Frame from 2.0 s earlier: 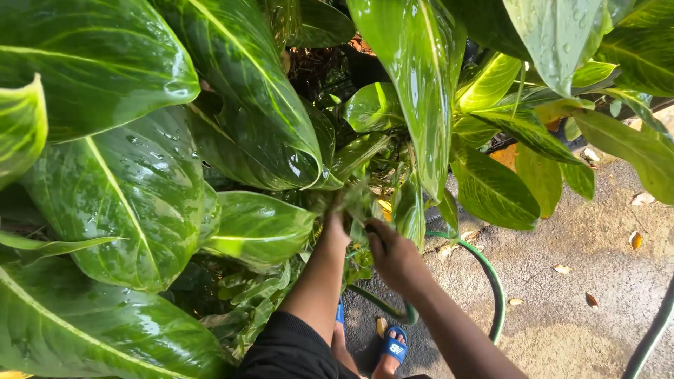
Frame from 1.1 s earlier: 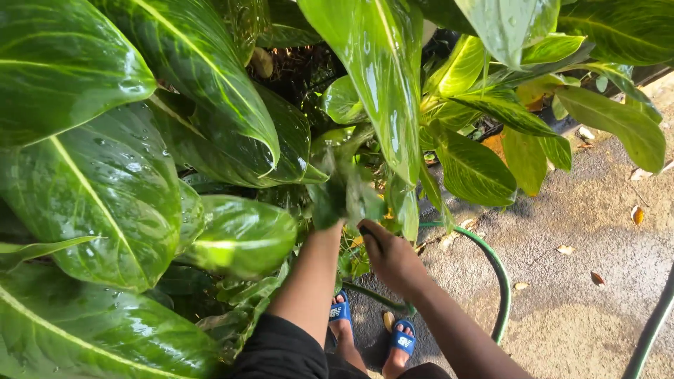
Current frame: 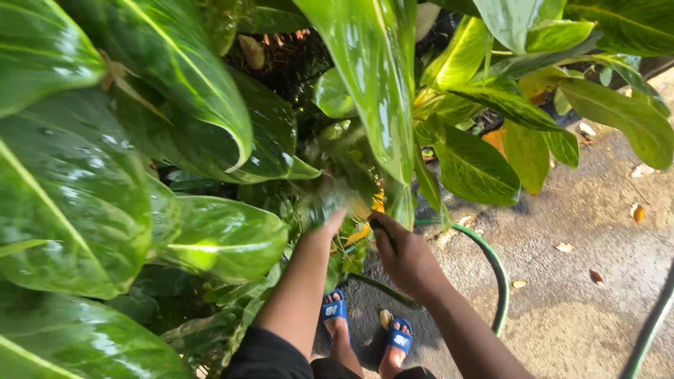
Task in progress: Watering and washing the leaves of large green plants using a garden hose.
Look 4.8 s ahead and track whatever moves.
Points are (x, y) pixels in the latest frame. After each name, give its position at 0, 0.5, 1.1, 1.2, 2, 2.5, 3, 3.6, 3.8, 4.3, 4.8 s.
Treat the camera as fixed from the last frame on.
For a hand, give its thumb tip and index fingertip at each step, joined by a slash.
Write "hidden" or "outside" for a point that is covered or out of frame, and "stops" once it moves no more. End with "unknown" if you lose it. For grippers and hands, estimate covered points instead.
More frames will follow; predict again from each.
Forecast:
green garden hose: (381, 232) (363, 235) (359, 236) (362, 234) outside hidden hidden hidden outside outside outside
left hand: (330, 216)/(334, 209) (311, 177)/(325, 175) (324, 198)/(337, 195) (329, 205)/(339, 206) outside unknown
right hand: (378, 234)/(375, 216) (360, 237)/(359, 219) (355, 238)/(354, 219) (358, 238)/(356, 218) (403, 249)/(363, 156) unknown

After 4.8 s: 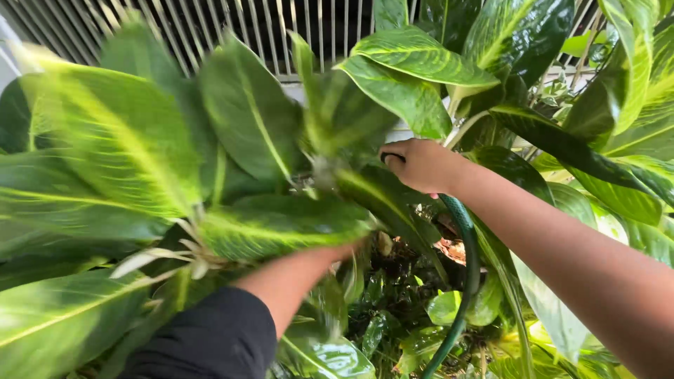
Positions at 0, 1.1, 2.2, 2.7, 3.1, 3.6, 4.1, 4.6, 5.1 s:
green garden hose: (467, 234) (457, 256) (455, 287) (469, 305) (478, 284) (482, 291) (474, 305) (440, 314) (426, 324)
left hand: (376, 235)/(374, 211) (292, 197)/(293, 175) (307, 276)/(389, 256) (287, 186)/(321, 116) (315, 238)/(311, 178) (372, 228)/(395, 195) (321, 189)/(313, 177) (342, 191)/(336, 181) (347, 202)/(341, 194)
right hand: (390, 160)/(377, 155) (382, 179)/(374, 171) (375, 194)/(362, 177) (395, 190)/(382, 164) (393, 207)/(382, 194) (406, 189)/(393, 182) (395, 228)/(384, 217) (367, 236)/(365, 217) (361, 243)/(357, 230)

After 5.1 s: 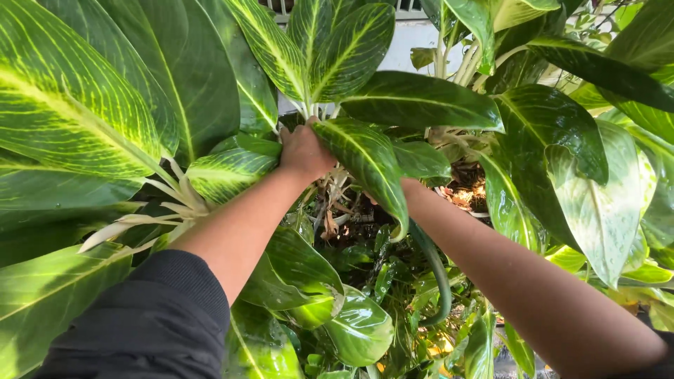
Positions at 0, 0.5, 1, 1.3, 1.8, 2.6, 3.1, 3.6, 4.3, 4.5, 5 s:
green garden hose: (435, 263) (448, 259) (461, 268) (461, 272) (463, 270) (453, 265) (455, 261) (457, 259) (453, 257) (458, 261) (457, 267)
left hand: (344, 149)/(335, 141) (352, 167)/(350, 147) (332, 138)/(323, 132) (332, 148)/(323, 130) (332, 163)/(319, 133) (325, 159)/(312, 131) (324, 158)/(313, 129) (326, 157)/(316, 135) (327, 163)/(317, 138) (329, 161)/(317, 135) (320, 133)/(306, 135)
right hand: (364, 191)/(357, 178) (372, 171)/(373, 175) (398, 200)/(381, 184) (368, 187)/(361, 169) (371, 183)/(362, 166) (384, 184)/(368, 170) (371, 177)/(371, 179) (371, 151)/(354, 157) (373, 174)/(364, 162) (378, 184)/(371, 168) (375, 175)/(371, 170)

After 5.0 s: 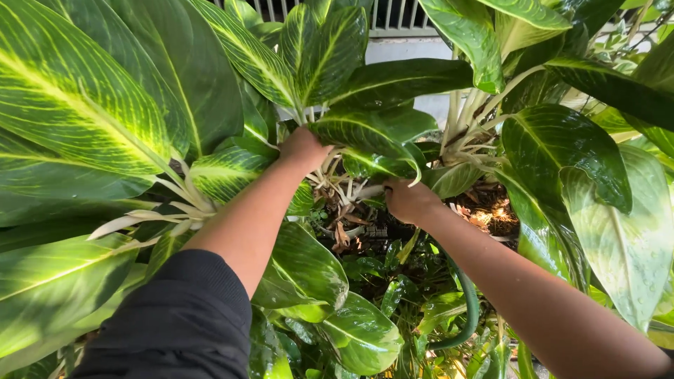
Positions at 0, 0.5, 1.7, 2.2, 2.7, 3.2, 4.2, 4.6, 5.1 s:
green garden hose: (468, 290) (463, 284) (461, 329) (375, 338) (359, 363) (370, 368) outside outside outside
left hand: (335, 145)/(322, 147) (342, 136)/(328, 145) (344, 176)/(344, 153) (354, 179)/(353, 154) (348, 186)/(347, 149) (340, 191)/(343, 180) outside outside outside
right hand: (388, 190)/(384, 185) (388, 185)/(384, 181) (385, 221)/(381, 213) (367, 250)/(367, 238) (352, 277)/(346, 271) (355, 286)/(348, 272) outside outside outside

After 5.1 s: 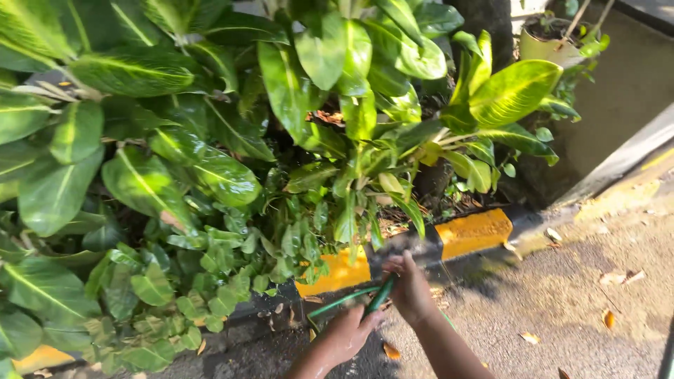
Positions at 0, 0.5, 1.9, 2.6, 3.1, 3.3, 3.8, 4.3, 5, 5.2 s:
green garden hose: (379, 296) (415, 324) (497, 267) (523, 240) (452, 269) (413, 298) (355, 296) (274, 184) (209, 124) (254, 149)
left hand: (381, 319)/(376, 322) (411, 302)/(408, 287) (406, 193)/(410, 196) (397, 194)/(394, 197) (318, 272)/(317, 273) (289, 294)/(288, 292) (220, 340)/(228, 334) (182, 229)/(184, 231) (151, 98)/(168, 109) (160, 59)/(165, 66)
right hand: (409, 252)/(393, 259) (410, 255)/(411, 244) (472, 209)/(465, 208) (469, 201)/(462, 199) (391, 233)/(386, 230) (352, 256)/(346, 250) (300, 258)/(295, 251) (264, 186)/(253, 177) (200, 126)/(196, 115) (216, 91)/(218, 82)

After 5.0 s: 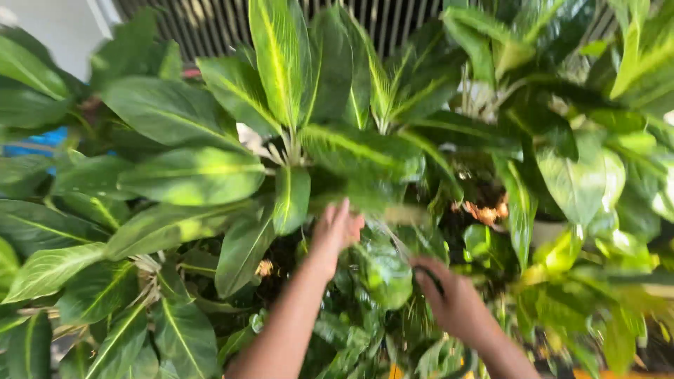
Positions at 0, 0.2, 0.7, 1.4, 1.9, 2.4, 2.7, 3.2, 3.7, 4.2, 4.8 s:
green garden hose: (432, 279) (460, 307) (443, 280) (465, 308) (400, 291) (449, 295) (474, 290) (477, 273) (420, 250) (383, 229) (345, 275)
left hand: (345, 199)/(347, 204) (359, 153)/(353, 154) (367, 236)/(377, 219) (339, 153)/(335, 126) (340, 221)/(328, 216) (344, 200)/(346, 190) (353, 167)/(353, 165) (266, 118)/(287, 127) (288, 120)/(291, 121) (289, 113)/(292, 125) (278, 134)/(290, 146)
right hand: (420, 278)/(414, 259) (425, 216)/(423, 201) (408, 188)/(407, 173) (429, 203)/(428, 192) (371, 202)/(371, 193) (418, 214)/(417, 196) (436, 215)/(433, 200) (432, 203)/(423, 191) (355, 200)/(351, 196) (330, 172)/(331, 173) (306, 204)/(309, 203)

